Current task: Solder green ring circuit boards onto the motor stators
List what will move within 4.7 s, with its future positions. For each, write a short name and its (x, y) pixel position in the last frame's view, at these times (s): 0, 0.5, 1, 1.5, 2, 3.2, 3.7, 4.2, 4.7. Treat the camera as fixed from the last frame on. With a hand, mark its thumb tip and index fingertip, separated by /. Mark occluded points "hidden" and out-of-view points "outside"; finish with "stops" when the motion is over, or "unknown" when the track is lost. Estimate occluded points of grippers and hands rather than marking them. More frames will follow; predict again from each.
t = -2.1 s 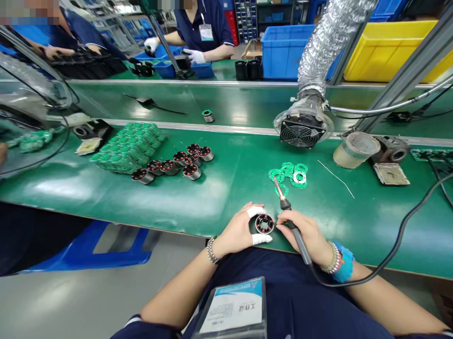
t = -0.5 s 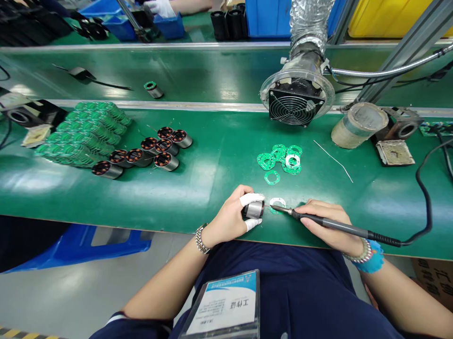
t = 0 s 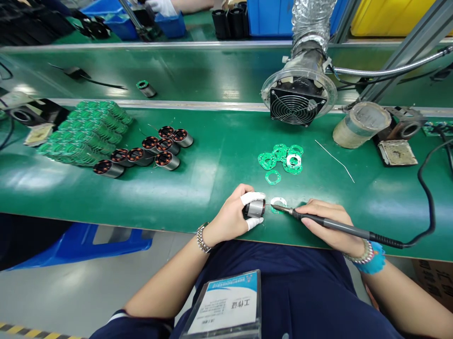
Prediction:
soldering iron: (323, 221) (326, 221) (330, 221) (321, 210) (320, 203) (281, 204) (297, 207) (294, 201) (290, 211)
motor stator with copper windings: (256, 209) (255, 209) (254, 208) (264, 210) stops
green ring circuit board: (278, 204) (278, 204) (278, 204) (292, 202) (290, 205) (266, 209) stops
left hand: (259, 217)/(265, 198) (259, 218)/(265, 199) (260, 219)/(265, 199) (267, 230)/(263, 197) (271, 223)/(266, 197) (269, 227)/(259, 199) (266, 222)/(266, 198) stops
right hand: (303, 218)/(296, 214) (306, 218)/(298, 212) (310, 214)/(302, 206) (297, 203)/(300, 188) (292, 210)/(300, 185) (262, 224)/(259, 199) (280, 202)/(274, 192) (276, 200)/(272, 186) (283, 207)/(272, 200)

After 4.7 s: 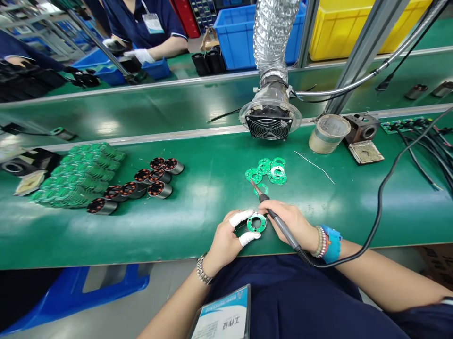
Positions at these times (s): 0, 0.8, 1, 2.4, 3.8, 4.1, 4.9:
soldering iron: (277, 220) (274, 223) (275, 223) (295, 234) (271, 232) stops
left hand: (259, 235)/(254, 214) (246, 227)/(248, 227) (251, 224)/(251, 226) (248, 226)/(246, 225) (240, 239)/(245, 235) (255, 235)/(253, 234) (249, 229)/(249, 231)
right hand: (271, 218)/(259, 212) (259, 229)/(253, 215) (259, 228)/(252, 213) (276, 233)/(264, 231) (258, 235)/(250, 222) (259, 236)/(250, 220) (257, 227)/(248, 222)

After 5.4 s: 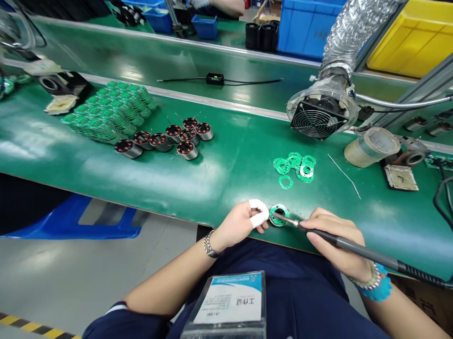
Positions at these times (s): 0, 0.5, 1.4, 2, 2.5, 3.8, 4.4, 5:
soldering iron: (335, 240) (334, 242) (314, 224) (311, 227) (301, 231) (343, 254) (369, 240) (337, 224)
left hand: (273, 216)/(270, 218) (271, 216)/(269, 217) (272, 217)/(269, 219) (280, 217)/(277, 217) (281, 219)/(275, 221) (275, 222)/(272, 226) stops
right hand: (310, 234)/(300, 228) (308, 235)/(298, 229) (296, 222)/(287, 212) (289, 221)/(289, 208) (287, 218)/(279, 214) (317, 244)/(307, 238) (341, 229)/(335, 222) (309, 218)/(311, 202)

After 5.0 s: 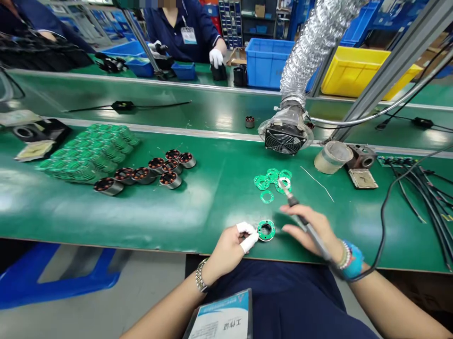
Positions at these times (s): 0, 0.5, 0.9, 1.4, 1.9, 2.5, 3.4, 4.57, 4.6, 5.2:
soldering iron: (309, 228) (284, 237) (277, 228) (278, 229) (278, 229) (277, 230) (277, 231) (276, 232) (276, 232) (278, 236)
left hand: (259, 236)/(257, 240) (258, 237)/(254, 239) (253, 227)/(251, 235) (247, 233)/(250, 232) (247, 231)/(252, 229) (247, 243)/(257, 231) (245, 229)/(250, 224) (256, 220)/(250, 220) (257, 220)/(250, 218) (253, 228)/(250, 233)
right hand: (286, 227)/(286, 212) (265, 243)/(266, 225) (261, 233)/(261, 217) (261, 233)/(261, 219) (262, 232)/(261, 219) (261, 233)/(260, 221) (261, 234)/(259, 220) (260, 235)/(258, 221) (260, 235)/(258, 221) (263, 237)/(260, 223)

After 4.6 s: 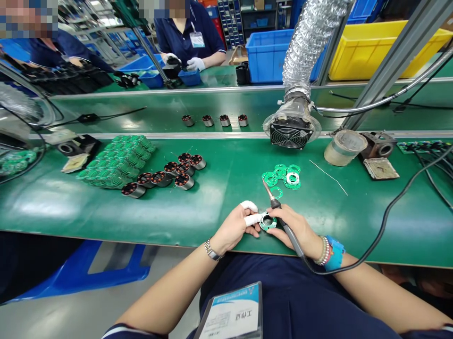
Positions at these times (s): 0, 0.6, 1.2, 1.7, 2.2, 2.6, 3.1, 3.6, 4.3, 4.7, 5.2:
soldering iron: (286, 227) (288, 231) (287, 229) (288, 228) (287, 228) (288, 229) (312, 214) (339, 188) (301, 190) (304, 189) (294, 225)
motor stator with copper windings: (268, 222) (268, 228) (270, 225) (271, 225) (270, 225) (268, 226) (267, 225) (251, 120) (228, 121) stops
green ring circuit board: (268, 221) (267, 228) (270, 225) (272, 224) (271, 225) (267, 224) (266, 223) (254, 107) (207, 127) stops
motor stator with copper windings: (184, 182) (184, 182) (184, 182) (184, 182) (184, 182) (184, 182) (184, 182) hidden hidden (182, 184) (246, 216)
green ring circuit board: (292, 178) (292, 178) (292, 178) (292, 178) (292, 178) (292, 178) (292, 178) (292, 178) (288, 181) (294, 184) (283, 221)
left hand: (266, 216)/(259, 214) (263, 223)/(260, 229) (261, 222)/(259, 231) (260, 222)/(261, 222) (263, 222)/(261, 224) (271, 217)/(264, 218) (276, 238)/(271, 207) (259, 130)/(251, 123) (196, 170)/(188, 156) (189, 184)/(185, 181) (253, 229)/(252, 213)
right hand: (270, 230)/(267, 216) (273, 232)/(269, 219) (273, 232)/(269, 219) (272, 232)/(269, 219) (272, 233)/(269, 219) (273, 231)/(269, 219) (292, 215)/(296, 199) (320, 185)/(327, 173) (293, 190)/(288, 183) (291, 192)/(290, 177) (284, 228)/(278, 215)

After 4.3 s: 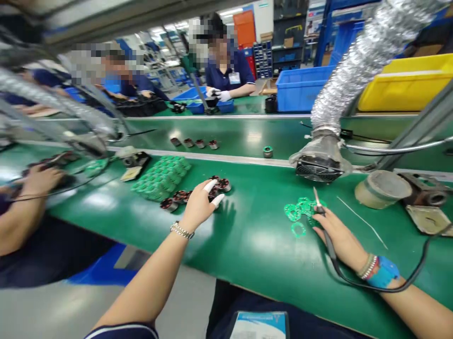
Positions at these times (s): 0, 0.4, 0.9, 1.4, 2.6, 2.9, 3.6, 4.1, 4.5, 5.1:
soldering iron: (326, 233) (331, 235) (319, 277) (310, 282) (357, 301) (355, 299) (361, 297) (358, 301) (353, 285) (339, 272)
motor stator with copper windings: hidden (207, 210) (266, 258) (275, 273) (281, 267) (281, 266) (280, 266) (281, 267) (291, 269) (288, 269)
green ring circuit board: (311, 218) (319, 226) (306, 268) hidden (305, 266) (305, 266) (305, 266) (305, 266) (318, 267) (308, 255)
left hand: (222, 197)/(217, 182) (214, 209)/(211, 205) (271, 271)/(272, 251) (282, 285)/(276, 252) (275, 272)/(288, 261) (275, 272)/(288, 260) (275, 272)/(288, 260) (276, 274)/(287, 260) (293, 283)/(294, 256) (297, 282)/(292, 254)
right hand: (317, 231)/(312, 221) (315, 234)/(314, 218) (306, 278)/(301, 261) (294, 273)/(287, 266) (333, 288)/(323, 283) (332, 289)/(322, 282) (336, 287)/(327, 279) (333, 284)/(322, 273) (324, 268)/(324, 254) (307, 264)/(311, 244)

